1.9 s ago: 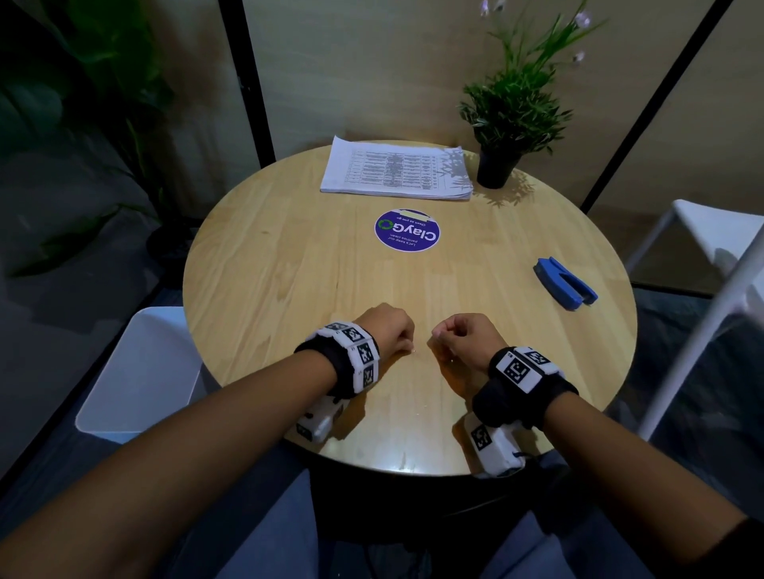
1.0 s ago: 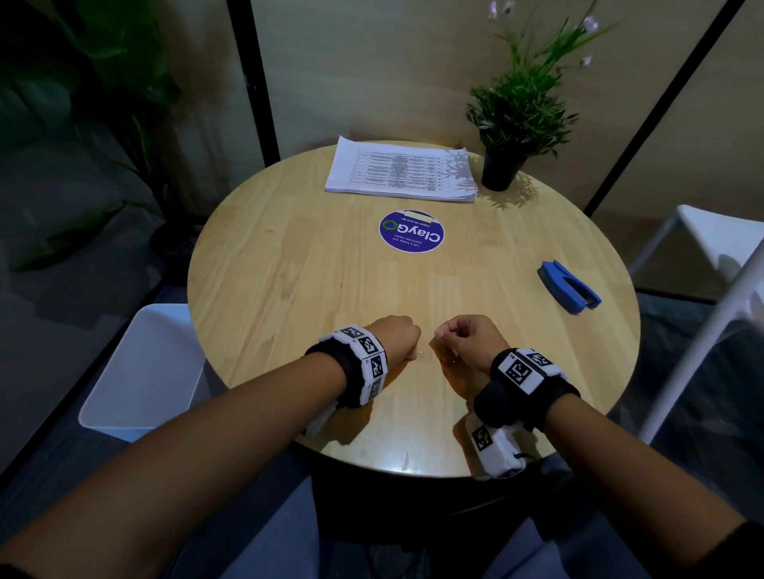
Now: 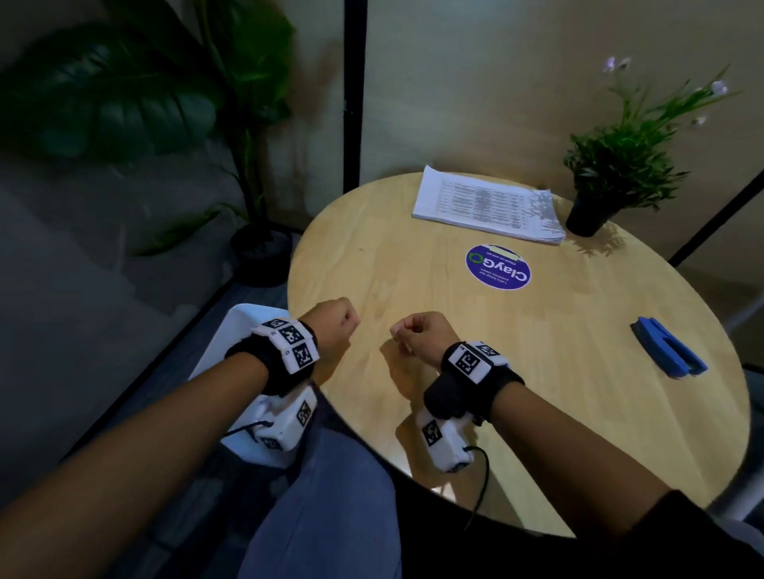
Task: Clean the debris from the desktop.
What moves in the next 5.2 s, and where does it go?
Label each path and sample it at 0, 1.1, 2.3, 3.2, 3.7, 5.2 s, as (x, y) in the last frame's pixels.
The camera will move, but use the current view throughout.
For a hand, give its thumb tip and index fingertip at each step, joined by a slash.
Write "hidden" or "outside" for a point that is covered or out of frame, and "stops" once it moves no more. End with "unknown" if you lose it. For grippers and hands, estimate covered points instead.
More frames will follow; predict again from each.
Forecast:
left hand: (355, 316)/(350, 325) (213, 370)/(221, 377) (256, 315)/(258, 279) (459, 406)/(467, 371) (475, 390)/(479, 376) (480, 387)/(487, 381)
right hand: (394, 329)/(392, 339) (241, 363)/(234, 360) (282, 311)/(277, 280) (556, 439)/(545, 377) (517, 399)/(507, 390) (495, 394)/(495, 388)

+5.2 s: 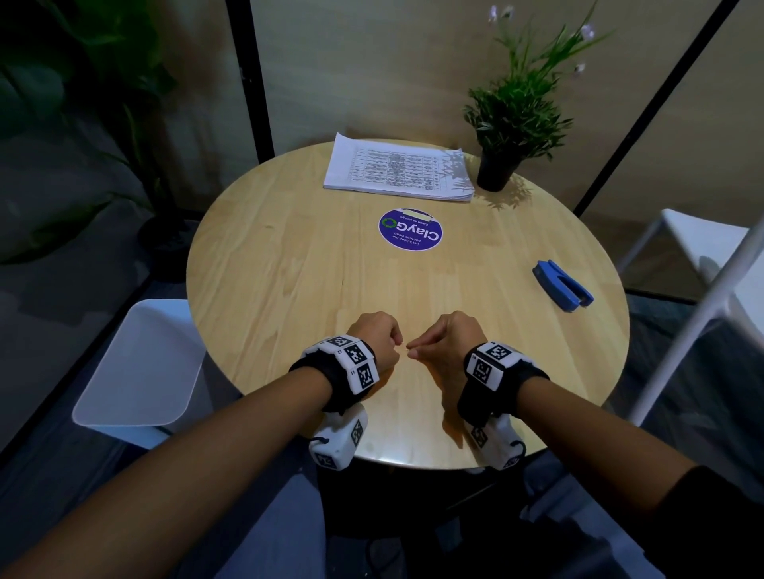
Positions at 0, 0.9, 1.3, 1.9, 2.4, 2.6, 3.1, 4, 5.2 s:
tiny debris scraps: (408, 352) (422, 347) (416, 351) (431, 351) (437, 356) (433, 355) hidden hidden hidden
left hand: (392, 347)/(399, 341) (414, 348)/(410, 343) (413, 349)/(409, 344) (412, 347)/(414, 346) (401, 353)/(407, 340) (387, 363)/(398, 343) (364, 319)/(363, 330) (340, 312)/(345, 308) (120, 361)/(116, 368)
right hand: (407, 351)/(408, 346) (423, 343)/(422, 337) (418, 349)/(419, 348) (432, 349)/(435, 346) (438, 351)/(441, 348) (434, 352)/(436, 351) (408, 347)/(408, 345) (426, 334)/(423, 341) (130, 339)/(144, 337)

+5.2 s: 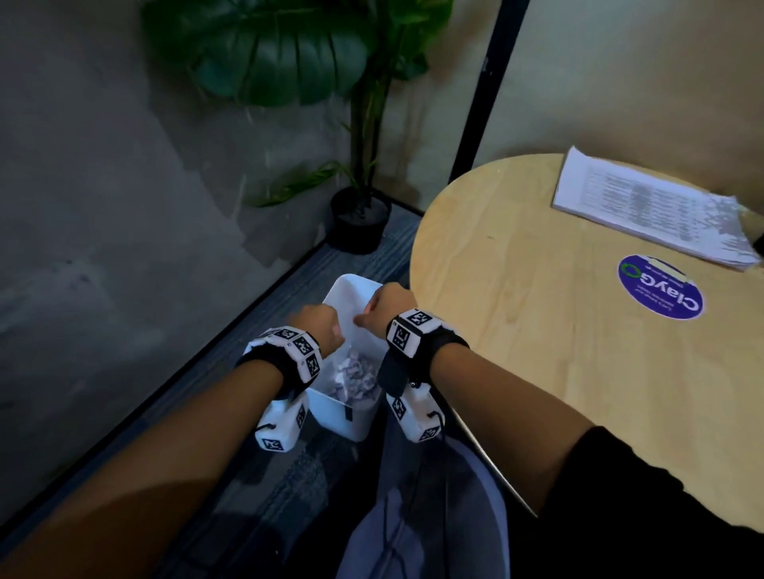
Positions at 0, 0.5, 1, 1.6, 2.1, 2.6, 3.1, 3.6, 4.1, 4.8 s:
left hand: (336, 333)/(333, 339) (331, 340)/(338, 345) (358, 321)/(344, 338) (545, 376)/(552, 360) (623, 420)/(609, 401) (614, 411)/(604, 394) (608, 404)/(607, 388) (595, 393)/(588, 395) (580, 392)/(582, 390) (506, 346)/(516, 366)
right hand: (355, 317)/(370, 322) (351, 326)/(347, 333) (368, 304)/(368, 314) (623, 393)/(615, 378) (679, 467)/(677, 460) (664, 450)/(665, 454) (678, 454)/(662, 455) (677, 458)/(671, 450) (677, 457)/(667, 458) (633, 413)/(625, 421)

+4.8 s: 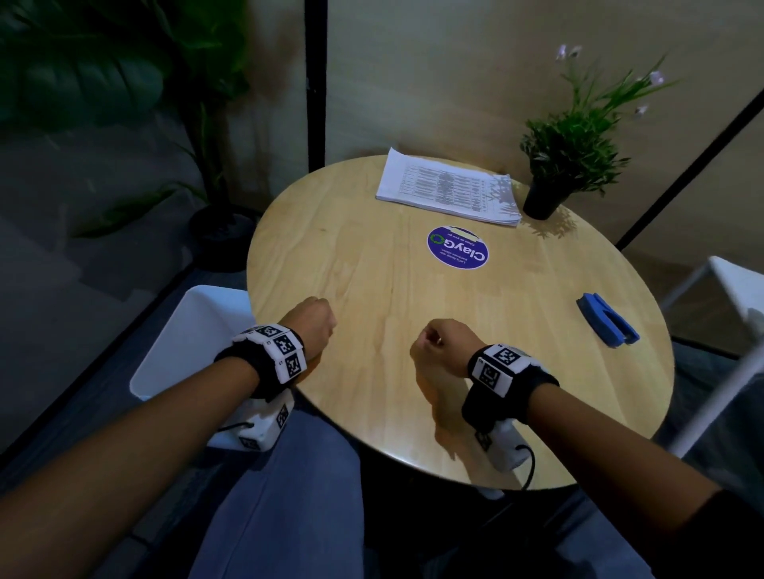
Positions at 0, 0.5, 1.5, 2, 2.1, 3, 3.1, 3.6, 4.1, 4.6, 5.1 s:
left hand: (329, 314)/(333, 326) (185, 325)/(191, 333) (187, 358)/(184, 370) (187, 334)/(178, 348) (182, 329)/(190, 311) (374, 381)/(380, 340) (376, 390)/(380, 349) (443, 411)/(448, 379) (405, 412)/(415, 393) (407, 410)/(416, 394) (372, 378)/(379, 373)
right hand: (424, 341)/(424, 349) (240, 316)/(246, 335) (210, 361)/(210, 354) (193, 319)/(195, 341) (203, 329)/(204, 319) (505, 370)/(502, 347) (547, 394)/(538, 372) (553, 469)/(554, 454) (547, 458)/(544, 447) (555, 439)/(559, 446) (387, 373)/(386, 372)

